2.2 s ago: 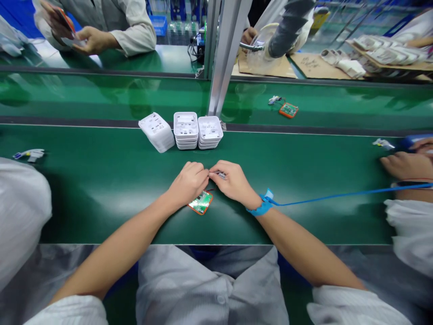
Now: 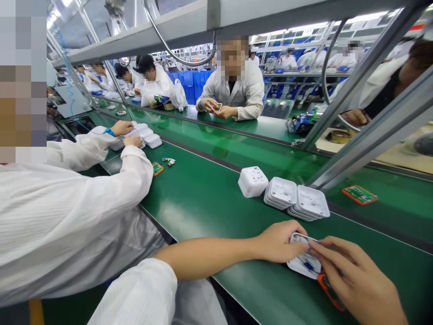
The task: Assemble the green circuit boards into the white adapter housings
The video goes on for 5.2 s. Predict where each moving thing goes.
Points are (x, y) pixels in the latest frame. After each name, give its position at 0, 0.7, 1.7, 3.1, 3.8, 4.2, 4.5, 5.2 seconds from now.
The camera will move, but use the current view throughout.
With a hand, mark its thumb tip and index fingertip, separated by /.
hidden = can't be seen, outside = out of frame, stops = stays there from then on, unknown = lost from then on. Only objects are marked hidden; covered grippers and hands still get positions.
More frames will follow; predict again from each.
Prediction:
green circuit board in orange frame: hidden (336, 265) hidden hidden (356, 271) (380, 281) (421, 249) (306, 163)
white adapter housing: (304, 257) (311, 253) (314, 243) (312, 236) (326, 245) (339, 245) (409, 221) (323, 170)
green circuit board in orange frame: hidden hidden outside outside outside outside outside (404, 195)
left hand: (313, 249)/(306, 241) (310, 281)/(317, 234) (307, 269)/(317, 233) (300, 262)/(314, 229) (293, 255)/(324, 235) (299, 254)/(322, 220) (306, 253)/(317, 225) (306, 253)/(313, 245)

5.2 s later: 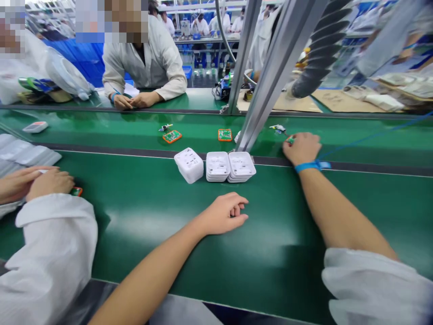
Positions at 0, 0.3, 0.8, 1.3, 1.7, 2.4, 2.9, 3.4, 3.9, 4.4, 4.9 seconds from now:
green circuit board in orange frame: (291, 141) (284, 141) (295, 206) (276, 267) (274, 263) (271, 256) (274, 260) (308, 271) (359, 287) hidden (364, 276)
white adapter housing: (217, 163) (217, 163) (217, 163) (217, 163) (217, 163) (217, 163) (217, 163) (217, 163) (220, 166) (262, 217) (270, 226)
left hand: (246, 219)/(250, 208) (245, 219)/(248, 209) (240, 205)/(243, 204) (248, 223)/(247, 209) (242, 211)/(247, 209) (246, 211)/(244, 214) (248, 210)/(246, 213) (238, 197)/(239, 193) (209, 179)/(216, 175) (254, 229)/(253, 232) (265, 240)/(260, 244)
right hand: (281, 140)/(289, 139) (273, 142)/(292, 136) (253, 207)/(264, 196) (254, 210)/(252, 198) (256, 203)/(251, 192) (254, 208)/(249, 211) (251, 208)/(246, 212) (265, 214)/(263, 218) (273, 203)/(268, 197) (287, 205)/(284, 203) (272, 215)/(270, 217)

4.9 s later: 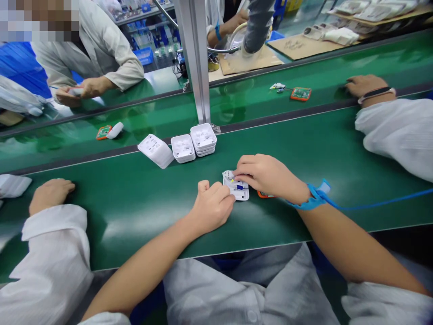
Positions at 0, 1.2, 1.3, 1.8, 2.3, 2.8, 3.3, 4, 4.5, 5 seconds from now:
green circuit board in orange frame: (265, 194) hidden hidden hidden hidden hidden (162, 206) (173, 225) (181, 239) hidden
white adapter housing: (236, 185) (229, 184) (225, 181) (217, 187) (208, 192) (206, 195) (199, 198) (194, 206) (185, 212) hidden
left hand: (231, 197)/(229, 202) (232, 196)/(231, 201) (234, 197)/(228, 196) (234, 201)/(221, 177) (232, 201)/(221, 180) (232, 201)/(221, 180) (230, 202)/(221, 177) (229, 203)/(222, 177) (223, 197)/(222, 169) (222, 191)/(216, 172)
right hand: (236, 175)/(236, 178) (231, 187)/(232, 180) (232, 184)/(232, 180) (224, 184)/(227, 187) (221, 184)/(224, 187) (220, 186)/(227, 190) (233, 186)/(237, 186) (234, 184)/(231, 178) (230, 188)/(228, 177) unknown

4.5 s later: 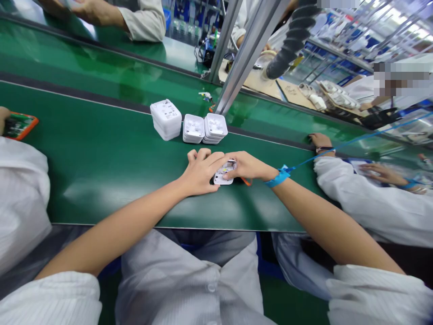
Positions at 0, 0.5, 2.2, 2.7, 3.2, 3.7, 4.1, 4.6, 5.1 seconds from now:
green circuit board in orange frame: (246, 181) hidden (248, 71) stops
white adapter housing: (225, 172) hidden (291, 69) stops
left hand: (217, 184)/(226, 159) (217, 178)/(217, 161) (211, 174)/(213, 169) unknown

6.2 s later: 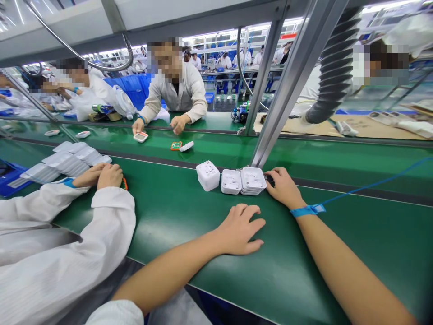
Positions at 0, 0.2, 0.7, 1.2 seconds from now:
left hand: (262, 244)/(265, 223) (264, 248)/(266, 231) (271, 258)/(267, 229) (272, 260)/(267, 220)

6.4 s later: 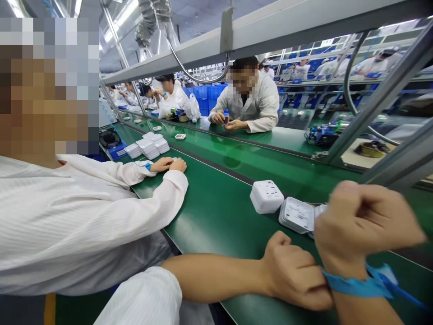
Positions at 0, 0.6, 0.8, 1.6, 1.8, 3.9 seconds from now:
left hand: (325, 284)/(305, 282) (341, 308)/(321, 291) (339, 304)/(318, 290) (334, 285)/(309, 275) (332, 287)/(310, 284) (330, 311)/(325, 283)
right hand: (331, 183)/(333, 203) (303, 184)/(309, 200) (301, 183)/(305, 197) (361, 178)/(357, 197) (344, 174)/(338, 186) (238, 214)/(243, 218)

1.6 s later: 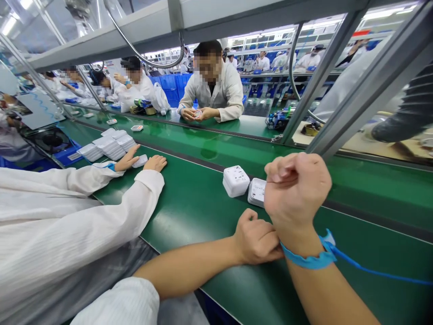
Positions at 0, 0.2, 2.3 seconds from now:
left hand: (288, 245)/(271, 243) (286, 248)/(271, 250) (285, 268)/(282, 245)
right hand: (296, 154)/(294, 171) (284, 153)/(281, 164) (209, 204)/(215, 206)

